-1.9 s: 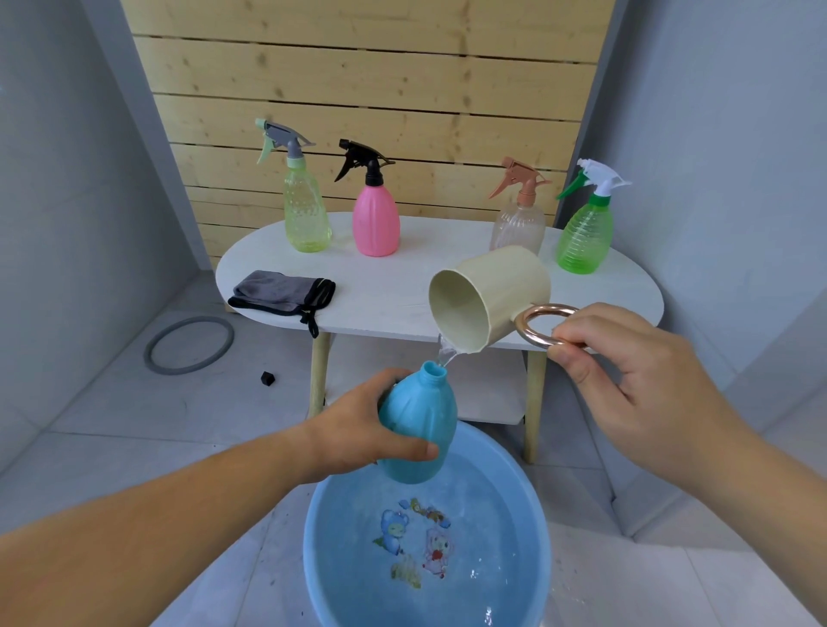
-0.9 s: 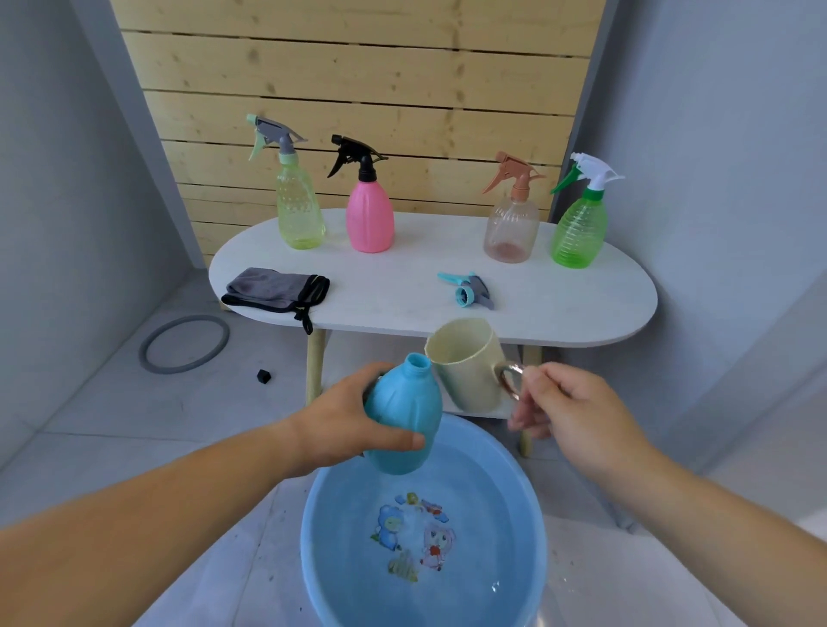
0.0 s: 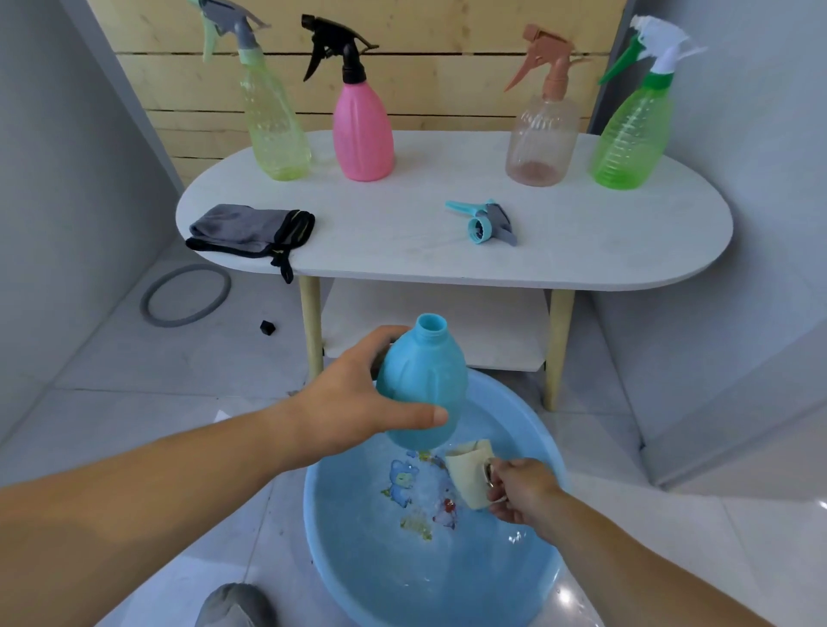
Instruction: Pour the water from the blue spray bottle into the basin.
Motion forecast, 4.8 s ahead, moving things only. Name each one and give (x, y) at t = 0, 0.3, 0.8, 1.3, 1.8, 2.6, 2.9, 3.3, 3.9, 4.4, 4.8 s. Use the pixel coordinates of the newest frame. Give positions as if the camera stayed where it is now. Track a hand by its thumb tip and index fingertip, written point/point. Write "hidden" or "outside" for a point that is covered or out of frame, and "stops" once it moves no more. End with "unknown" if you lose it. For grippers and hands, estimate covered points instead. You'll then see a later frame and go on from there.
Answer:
blue spray bottle body: (423, 381) (420, 382) (403, 374) (372, 343) (395, 363) (411, 377) (411, 382) (407, 383) stops
cream mug with metal ring handle: (472, 473) (472, 477) (464, 458) (490, 349) (500, 265) (502, 255) (496, 252) stops
left hand: (440, 416)/(428, 339) (437, 416)/(425, 340) (421, 410)/(409, 331) (398, 376)/(381, 297) (421, 402)/(403, 311) (433, 419)/(419, 330) (431, 423)/(420, 333) (428, 423)/(416, 333) (432, 430)/(419, 336) stops
right hand: (496, 461)/(493, 483) (497, 465)/(493, 486) (494, 459)/(495, 484) (566, 357)/(561, 394) (639, 277)/(622, 332) (624, 277)/(606, 309) (613, 264)/(599, 308) (625, 273)/(595, 304) (604, 281)/(594, 314) (603, 284)/(589, 315) (600, 293)/(586, 311)

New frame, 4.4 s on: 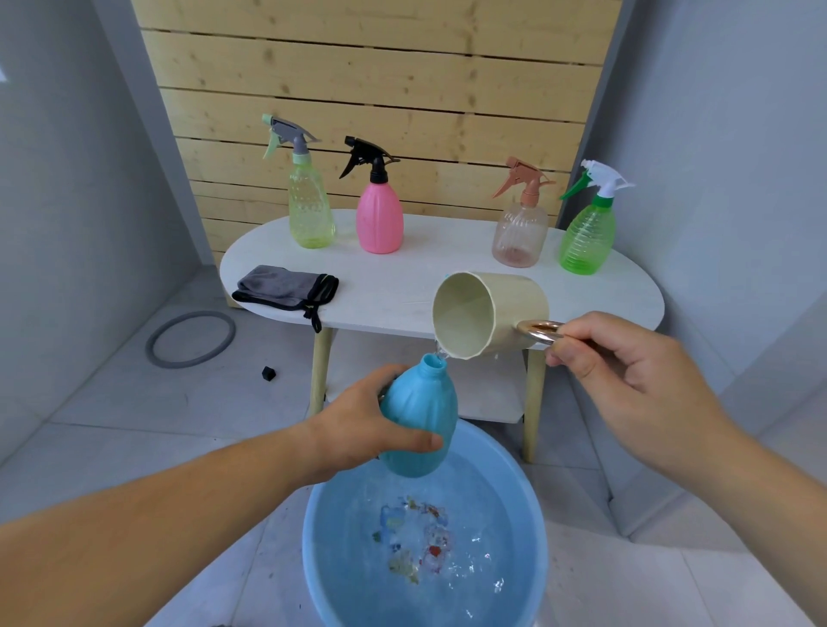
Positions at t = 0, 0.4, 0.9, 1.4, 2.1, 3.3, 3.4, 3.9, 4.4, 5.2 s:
blue spray bottle body: (420, 415) (419, 416) (418, 415) (407, 410) (412, 408) (459, 388) (459, 391) (448, 388) (422, 380) (443, 400)
cream mug with metal ring handle: (490, 314) (490, 316) (484, 321) (488, 416) (481, 392) (568, 296) (568, 296) (571, 283) stops
blue and grey spray head: (478, 292) (478, 292) (478, 292) (478, 292) (478, 292) (478, 292) (478, 292) (474, 291) (484, 268) (491, 221)
left hand: (440, 447)/(428, 379) (441, 448)/(427, 380) (437, 445)/(424, 379) (423, 438)/(414, 377) (430, 433)/(420, 372) (476, 415)/(465, 361) (475, 415)/(464, 360) (464, 415)/(453, 359) (440, 403)/(426, 348) (467, 428)/(449, 364)
right hand: (556, 343)/(548, 362) (555, 349)/(546, 360) (561, 335)/(549, 359) (519, 407)/(517, 427) (508, 439)/(513, 444) (635, 279)/(620, 287) (640, 272)/(625, 288) (471, 276)/(466, 275) (470, 278)/(467, 267) (497, 284)/(480, 246)

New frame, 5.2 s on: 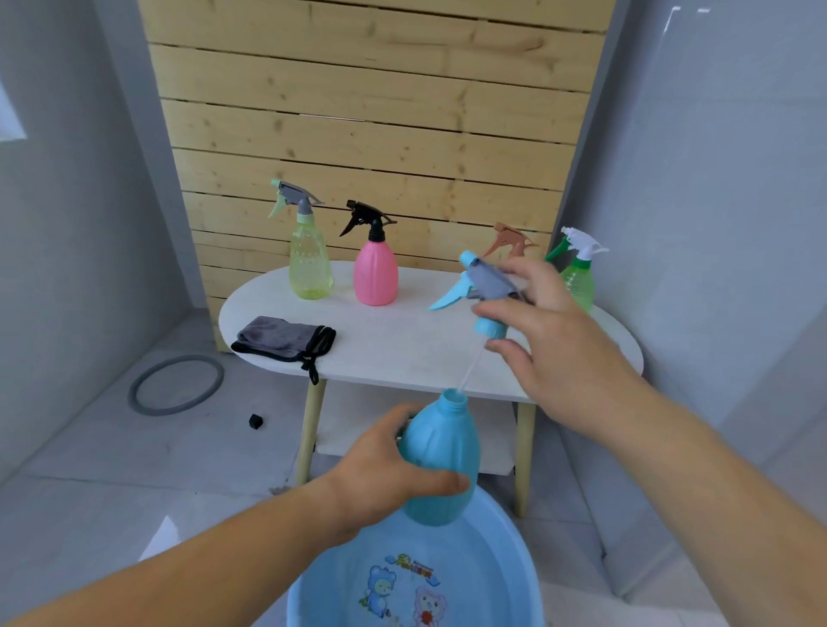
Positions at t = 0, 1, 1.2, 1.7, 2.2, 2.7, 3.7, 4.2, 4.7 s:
blue spray bottle body: (441, 458) (448, 446) (446, 450) (450, 397) (438, 325) (432, 319) (437, 321) (438, 321) (443, 299)
blue and grey spray head: (483, 287) (451, 346) (448, 353) (474, 313) (454, 264) (447, 263) (455, 266) (434, 267) (437, 241)
left hand: (464, 486)/(445, 421) (467, 461)/(457, 404) (471, 467)/(454, 411) (480, 414)/(453, 358) (461, 335)/(440, 302) (457, 328)/(433, 300) (454, 335)/(422, 290) (464, 351)/(426, 298) (455, 313)/(432, 284)
right hand: (491, 347)/(475, 313) (464, 375)/(447, 332) (450, 384)/(445, 347) (439, 334)/(459, 264) (440, 290)/(447, 236) (440, 280)/(462, 237) (430, 286)/(439, 281) (458, 310)/(454, 288) (447, 292)/(456, 272)

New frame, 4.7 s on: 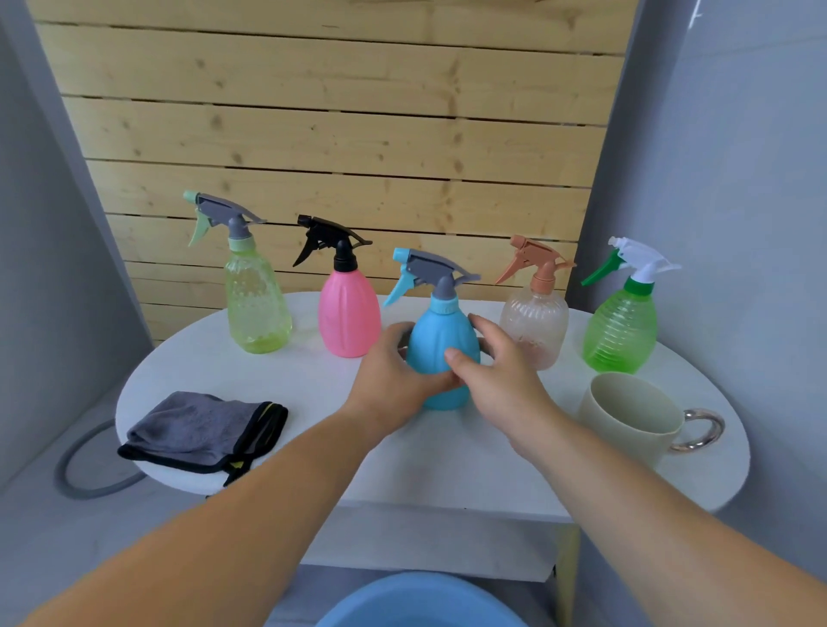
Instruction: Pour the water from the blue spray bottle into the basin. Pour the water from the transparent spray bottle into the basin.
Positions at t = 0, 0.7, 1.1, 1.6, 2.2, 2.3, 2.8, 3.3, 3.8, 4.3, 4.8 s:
blue spray bottle body: (443, 354) (446, 311) stops
blue and grey spray head: (430, 271) (440, 240) stops
transparent ribbed spray bottle body: (534, 328) (534, 328) (534, 328) (534, 328) (551, 334) (555, 349) outside outside outside outside outside
salmon-orange spray head: (536, 261) (536, 261) (536, 261) (536, 261) (576, 230) (586, 225) (565, 423) (563, 521) (553, 499) (568, 490) (581, 407)
left hand: (462, 375)/(426, 329) (463, 324)/(438, 295) (463, 329)/(412, 291) (510, 345)/(492, 320) (591, 380)/(516, 286) (602, 397)/(513, 289) outside/(526, 596) outside outside/(499, 594) outside outside
right hand: (449, 346)/(461, 312) (455, 304)/(457, 292) (470, 295)/(478, 288) (529, 262)/(548, 243) (577, 235)/(578, 232) (579, 254)/(586, 249) (565, 457)/(542, 427) (553, 546)/(531, 502) (514, 538)/(515, 493) (556, 537)/(515, 455) (542, 448)/(550, 400)

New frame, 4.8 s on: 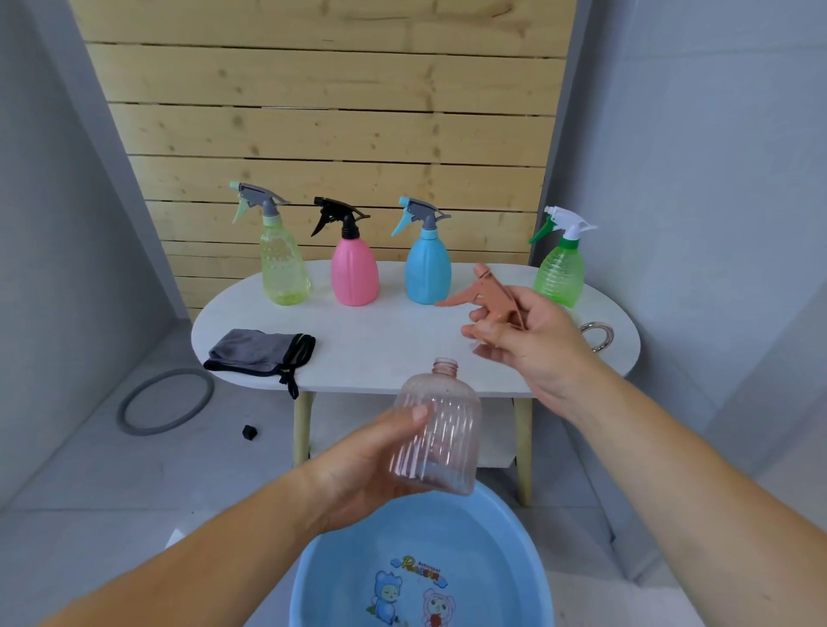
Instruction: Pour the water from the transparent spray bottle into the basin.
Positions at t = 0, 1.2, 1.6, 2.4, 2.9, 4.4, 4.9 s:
cream mug with metal ring handle: (562, 328) (562, 328) (562, 328) (523, 331) (451, 461) (446, 567) (435, 509)
transparent ribbed spray bottle body: (437, 430) (410, 456) (442, 438) (459, 452) (413, 554) (390, 595) (383, 576)
salmon-orange spray head: (488, 297) (452, 341) stops
left hand: (445, 424)/(459, 423) (416, 448)/(419, 428) (451, 431)/(453, 414) (471, 453)/(470, 421) (431, 577)/(415, 512) (403, 620)/(383, 562) (397, 605)/(368, 538)
right hand: (473, 326)/(477, 299) (442, 336)/(468, 335) (557, 288)/(567, 292) (558, 351)/(560, 366) (493, 477)/(504, 495) (462, 563)/(474, 588) (483, 510)/(485, 534)

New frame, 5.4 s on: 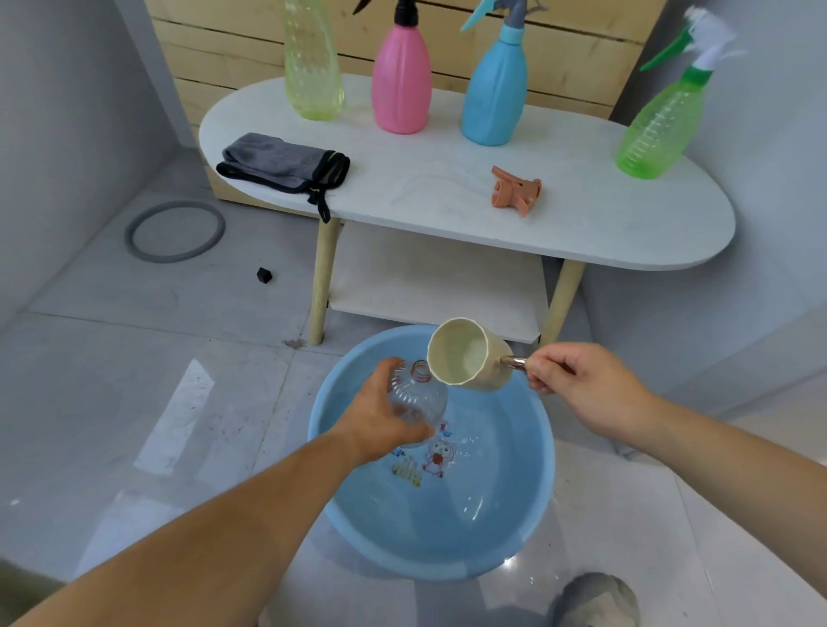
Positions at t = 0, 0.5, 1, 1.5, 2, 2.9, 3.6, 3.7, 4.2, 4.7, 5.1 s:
cream mug with metal ring handle: (469, 354) (472, 337) (475, 333) (474, 331) (472, 327) (465, 317) (455, 318) (465, 332) (467, 417) stops
right hand: (527, 359)/(530, 385) (526, 344)/(530, 367) (529, 340)/(525, 354) (527, 338)/(522, 350) (523, 337)/(519, 348) (518, 342)/(514, 347) (504, 360)/(508, 368) (504, 354)/(508, 374) (484, 412)/(485, 433) stops

